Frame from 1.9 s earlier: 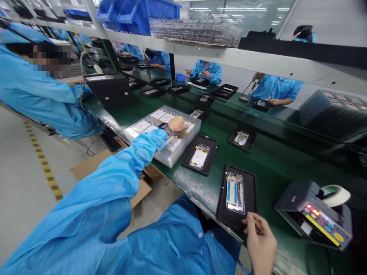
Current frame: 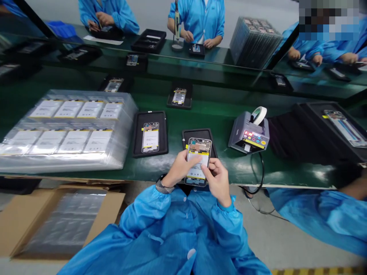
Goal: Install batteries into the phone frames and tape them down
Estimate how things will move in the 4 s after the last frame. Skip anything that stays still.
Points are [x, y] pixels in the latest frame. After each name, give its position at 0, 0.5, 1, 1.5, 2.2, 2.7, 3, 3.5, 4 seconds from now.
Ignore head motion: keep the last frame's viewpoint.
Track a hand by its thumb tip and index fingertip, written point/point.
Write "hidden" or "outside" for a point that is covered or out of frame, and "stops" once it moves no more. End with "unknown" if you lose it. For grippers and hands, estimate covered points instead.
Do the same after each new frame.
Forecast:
phone frame: [198, 161] [201, 171] [201, 172] [202, 175] [198, 170] [198, 156] [198, 151] [197, 151] [200, 152]
white battery with yellow edges: [197, 164] [201, 175] [201, 176] [202, 181] [201, 172] [199, 157] [199, 153] [196, 152] [199, 154]
small piece of white tape: hidden hidden hidden hidden [248, 149] [237, 154] [201, 168] [200, 167] [198, 170]
left hand: [203, 158]/[201, 155] [206, 165]/[205, 165] [206, 167]/[206, 168] [207, 168]/[205, 171] [202, 161]/[201, 163] [200, 154]/[199, 149] [201, 148]/[200, 144] [199, 148]/[199, 144] [203, 150]/[203, 147]
right hand: [203, 166]/[204, 164] [210, 165]/[208, 163] [209, 167]/[208, 167] [208, 167]/[209, 168] [251, 148]/[249, 153] [237, 155]/[237, 158] [203, 167]/[204, 170] [203, 165]/[205, 169] [203, 160]/[202, 161]

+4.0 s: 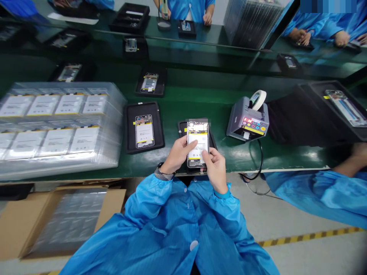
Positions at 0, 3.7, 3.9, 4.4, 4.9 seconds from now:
phone frame: [198, 144] [162, 77] stops
phone frame: [346, 108] [189, 143] [187, 144] [191, 145] [193, 149]
white battery with yellow edges: [198, 146] [163, 79] stops
white battery with yellow edges: hidden [67, 100] [65, 93] [190, 147] [192, 150]
left hand: [201, 141]/[201, 137] [60, 94]/[48, 99] [75, 99]/[62, 96] [192, 149]/[184, 141] [196, 151]/[195, 146]
right hand: [202, 151]/[201, 152] [201, 146]/[201, 144] [197, 145]/[197, 144] [200, 151]/[200, 148] [200, 155]/[202, 150]

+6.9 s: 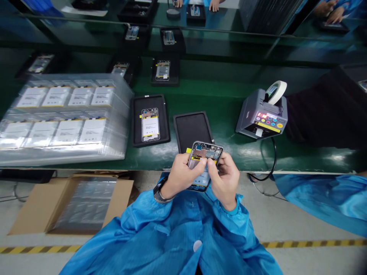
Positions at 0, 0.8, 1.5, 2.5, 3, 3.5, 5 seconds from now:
black tray: [193, 134] [193, 134] [193, 134] [193, 134] [193, 134] [198, 140] [183, 68]
phone frame: [202, 166] [206, 166] [197, 156] [194, 141] [196, 143] [205, 134] [185, 67]
white battery with yellow edges: [201, 173] [204, 173] [197, 159] [195, 144] [197, 146] [205, 137] [184, 69]
small piece of white tape: [259, 132] [259, 132] [260, 133] [200, 159] [199, 163] hidden hidden
left hand: [205, 161]/[201, 168] [206, 163]/[201, 170] [199, 144]/[196, 151] [199, 137]/[196, 133] [201, 138]/[200, 134] [196, 169]/[185, 146] unknown
right hand: [210, 162]/[210, 158] [210, 163]/[211, 160] [265, 134]/[262, 140] [205, 158]/[205, 161] [204, 154]/[207, 148] [201, 141]/[204, 139] unknown

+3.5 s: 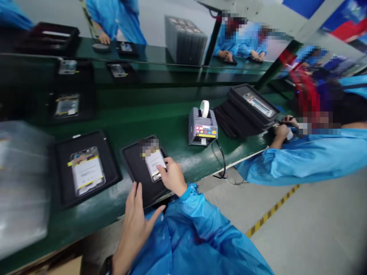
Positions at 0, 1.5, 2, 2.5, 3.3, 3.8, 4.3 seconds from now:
black tray: [148, 170] [83, 116] stops
black tray: [255, 103] hidden hidden [165, 166] [155, 165] stops
phone frame: [155, 161] [85, 114] stops
phone frame: [259, 105] hidden hidden [163, 171] [154, 172] [155, 175] [159, 186]
white battery with yellow edges: [155, 163] [84, 116] stops
white battery with yellow edges: hidden hidden outside [18, 186] [155, 174] [154, 176] [158, 193]

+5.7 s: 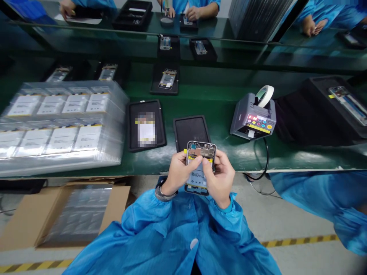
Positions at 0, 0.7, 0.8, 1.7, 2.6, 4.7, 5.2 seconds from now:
black tray: [344, 106] [344, 106] [344, 106] [344, 106] [344, 106] hidden [195, 150]
phone frame: [199, 167] [189, 156] [189, 156] [190, 139] [192, 140] [164, 74] [164, 74]
phone frame: [350, 105] [350, 105] [350, 105] [350, 105] [350, 105] hidden [207, 144]
white battery with yellow edges: [198, 173] [190, 158] [190, 158] [191, 143] [192, 142] [164, 76] [164, 76]
small piece of white tape: [251, 134] [251, 134] [251, 135] [196, 157] [195, 159] hidden hidden
left hand: [203, 157]/[202, 156] [191, 143]/[192, 145] [192, 144]/[192, 146] [195, 137]/[190, 130] [196, 137]/[193, 130] outside [19, 77]/outside
right hand: [205, 160]/[208, 151] [258, 133]/[255, 140] [255, 133]/[253, 140] [201, 155]/[202, 158] [206, 150]/[207, 146] unknown

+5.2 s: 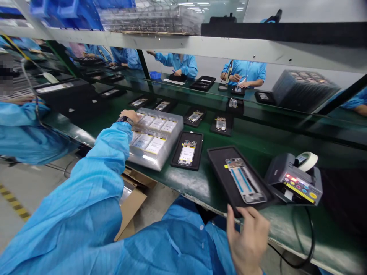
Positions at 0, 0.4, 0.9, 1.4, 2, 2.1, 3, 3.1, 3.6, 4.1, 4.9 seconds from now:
black tray: [240, 179] [223, 179] [230, 170] stops
phone frame: [245, 180] [221, 183] [221, 182] [222, 183] [229, 183] [234, 188] [234, 193] [234, 193] [234, 194] [234, 195] [223, 185]
white battery with yellow edges: hidden hidden [216, 182] [219, 185] [223, 186] [228, 192] [226, 203] [226, 203] [226, 205] [227, 207] [219, 188]
right hand: [233, 207]/[239, 208] [202, 199]/[203, 205] [229, 193]/[229, 195] [227, 193]/[228, 196] [232, 187]/[236, 186] [236, 186]/[235, 186] [236, 197]/[233, 197] [236, 198]/[233, 198] [238, 193]/[236, 192] [237, 197]/[236, 195] [298, 196]/[294, 202]

